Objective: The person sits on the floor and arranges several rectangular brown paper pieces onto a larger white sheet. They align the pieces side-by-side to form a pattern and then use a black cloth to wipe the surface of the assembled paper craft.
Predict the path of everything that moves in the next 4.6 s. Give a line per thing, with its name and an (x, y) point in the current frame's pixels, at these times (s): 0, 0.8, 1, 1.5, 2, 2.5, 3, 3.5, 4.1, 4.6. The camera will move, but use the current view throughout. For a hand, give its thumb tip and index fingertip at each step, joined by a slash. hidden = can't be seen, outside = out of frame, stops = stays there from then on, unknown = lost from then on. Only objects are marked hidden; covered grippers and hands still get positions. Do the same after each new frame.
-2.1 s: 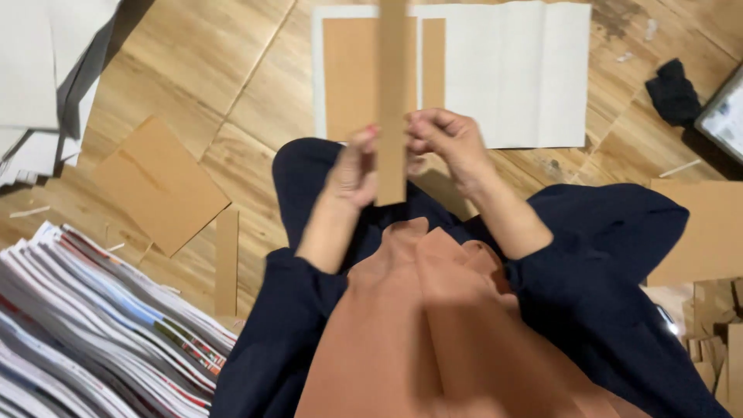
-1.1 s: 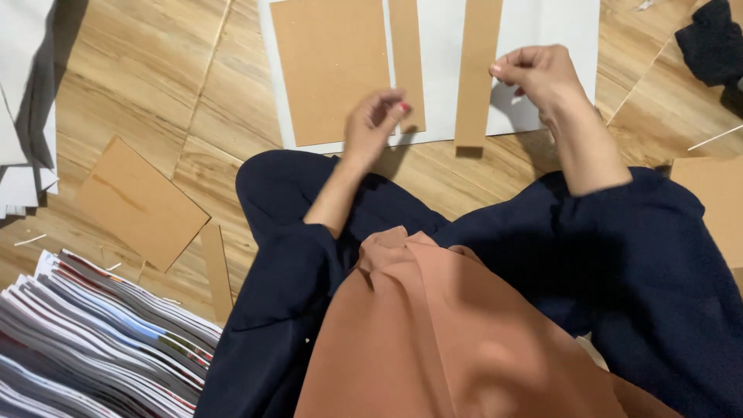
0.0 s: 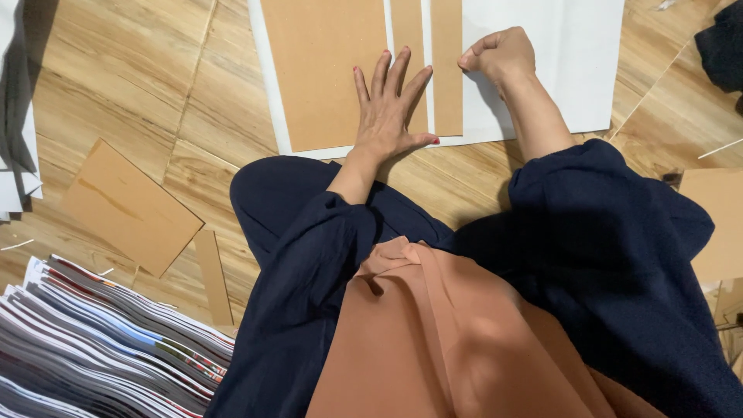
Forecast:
left hand: (444, 141)/(429, 68) (436, 138)/(429, 70) (439, 137)/(429, 70) (435, 139)/(430, 70) (435, 137)/(430, 69) (428, 149)/(391, 65) (412, 147)/(399, 86) (412, 148)/(402, 90) (398, 138)/(380, 94) (155, 245)/(162, 247)
right hand: (460, 61)/(463, 61) (453, 62)/(463, 63) (452, 62)/(464, 63) (452, 62)/(467, 62) (454, 64)/(468, 66) (478, 89)/(491, 68) (437, 142)/(461, 107) (436, 144)/(457, 107) (449, 144)/(476, 107) (433, 179)/(439, 156)

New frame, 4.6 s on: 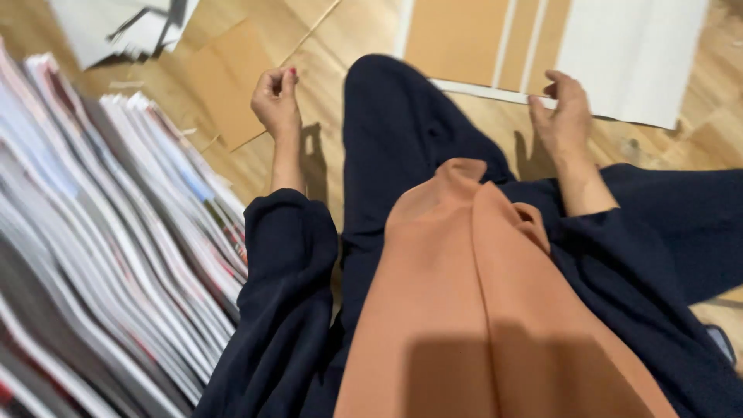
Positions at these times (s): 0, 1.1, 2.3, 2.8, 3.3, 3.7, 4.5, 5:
left hand: (288, 70)/(291, 76) (318, 147)/(292, 137) (503, 62)/(517, 16) (502, 60)/(518, 12) (500, 63)/(518, 14) (502, 62)/(518, 16) (502, 86)/(517, 26) (496, 82)/(518, 26)
right hand: (534, 98)/(549, 73) (514, 124)/(518, 112) (559, 48)/(556, 35) (549, 43)/(543, 29) (547, 45)/(542, 29) (546, 49)/(543, 31) (511, 73)/(546, 38) (504, 77)/(542, 42)

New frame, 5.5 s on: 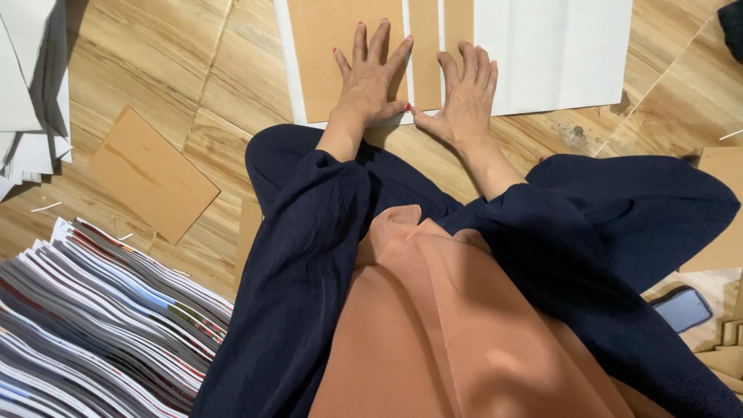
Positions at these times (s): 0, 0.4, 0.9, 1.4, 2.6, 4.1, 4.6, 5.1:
left hand: (406, 106)/(410, 39) (410, 107)/(406, 29) (409, 107)/(414, 30) (432, 113)/(431, 37) (432, 47)/outside (437, 102)/(409, 23) (420, 98)/(406, 42) (393, 107)/(385, 101)
right hand: (412, 107)/(439, 57) (419, 103)/(460, 44) (448, 104)/(469, 58) (449, 101)/(468, 54) outside (456, 107)/(480, 32) (457, 99)/(473, 39) (457, 127)/(472, 90)

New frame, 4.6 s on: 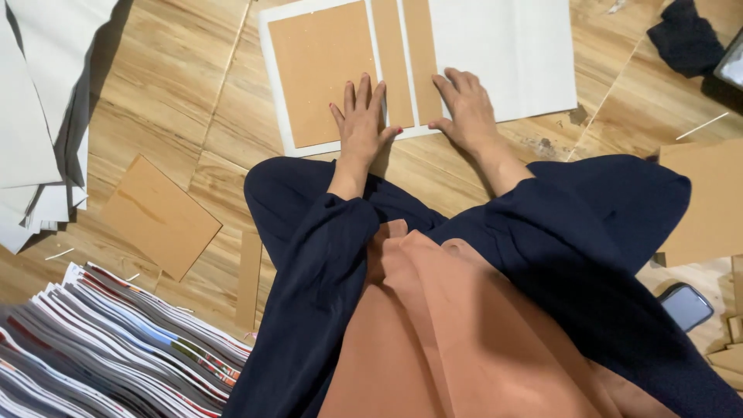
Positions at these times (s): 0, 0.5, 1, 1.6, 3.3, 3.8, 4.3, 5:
large brown cardboard rectangle: hidden outside outside outside outside outside outside (222, 13)
left hand: (399, 129)/(381, 83) (377, 139)/(369, 135) (394, 198)/(372, 179) (390, 191)/(373, 174) (220, 37)/(227, 39) outside (204, 27)/(214, 29) (200, 2)/(219, 16)
right hand: (430, 126)/(437, 75) (433, 151)/(442, 117) (520, 124)/(523, 106) (525, 112)/(522, 120) outside unknown

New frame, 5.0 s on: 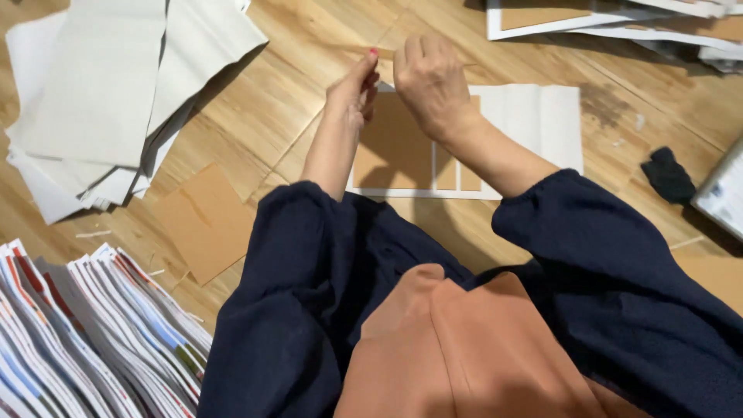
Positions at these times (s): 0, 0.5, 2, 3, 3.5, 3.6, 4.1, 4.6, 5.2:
large brown cardboard rectangle: (389, 58) (513, 88) (538, 131) (539, 134) (536, 136) (536, 136) (535, 138) (524, 143) (516, 141)
left hand: (375, 49)/(372, 63) (477, 111)/(467, 118) (495, 149)/(490, 154) (507, 183)/(494, 146) (493, 188)/(492, 149) (492, 188)/(492, 150) (491, 189)/(492, 152) (495, 178)/(486, 145) (484, 181)/(478, 144)
right hand: (418, 56)/(411, 68) (582, 111)/(588, 103) (571, 159)/(577, 154) (571, 158)/(577, 154) (567, 159)/(575, 157) (566, 159)/(574, 157) (566, 160)/(572, 158) (554, 160)/(563, 160) (549, 159)/(557, 157)

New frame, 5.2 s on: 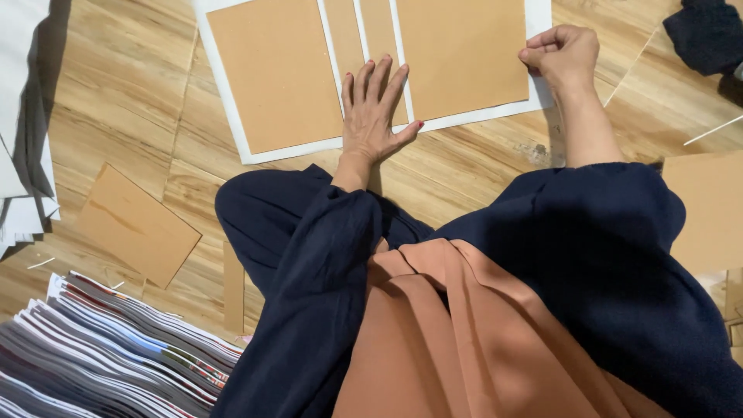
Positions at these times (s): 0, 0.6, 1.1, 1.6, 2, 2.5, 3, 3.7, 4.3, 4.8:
large brown cardboard rectangle: (461, 46) (459, 34) (458, 25) (458, 25) (458, 25) (458, 25) (459, 40) (457, 38) (455, 56) (455, 56)
left hand: (422, 121)/(405, 68) (439, 97)/(413, 61) (524, 69)/(540, 16) (522, 67)/(531, 9) (522, 67)/(530, 13) (439, 117)/(413, 54) (420, 122)/(402, 64) (418, 123)/(402, 67) (416, 129)/(389, 72) (345, 137)/(326, 85)
right hand: (518, 54)/(528, 49) (532, 41)/(532, 43) (549, 20)/(568, 14) (534, 20)/(547, 19) (537, 22)/(547, 21) (554, 28)/(561, 16) (523, 71)/(528, 63) (523, 73)/(526, 62) (520, 85)/(530, 67) (440, 103)/(437, 88)

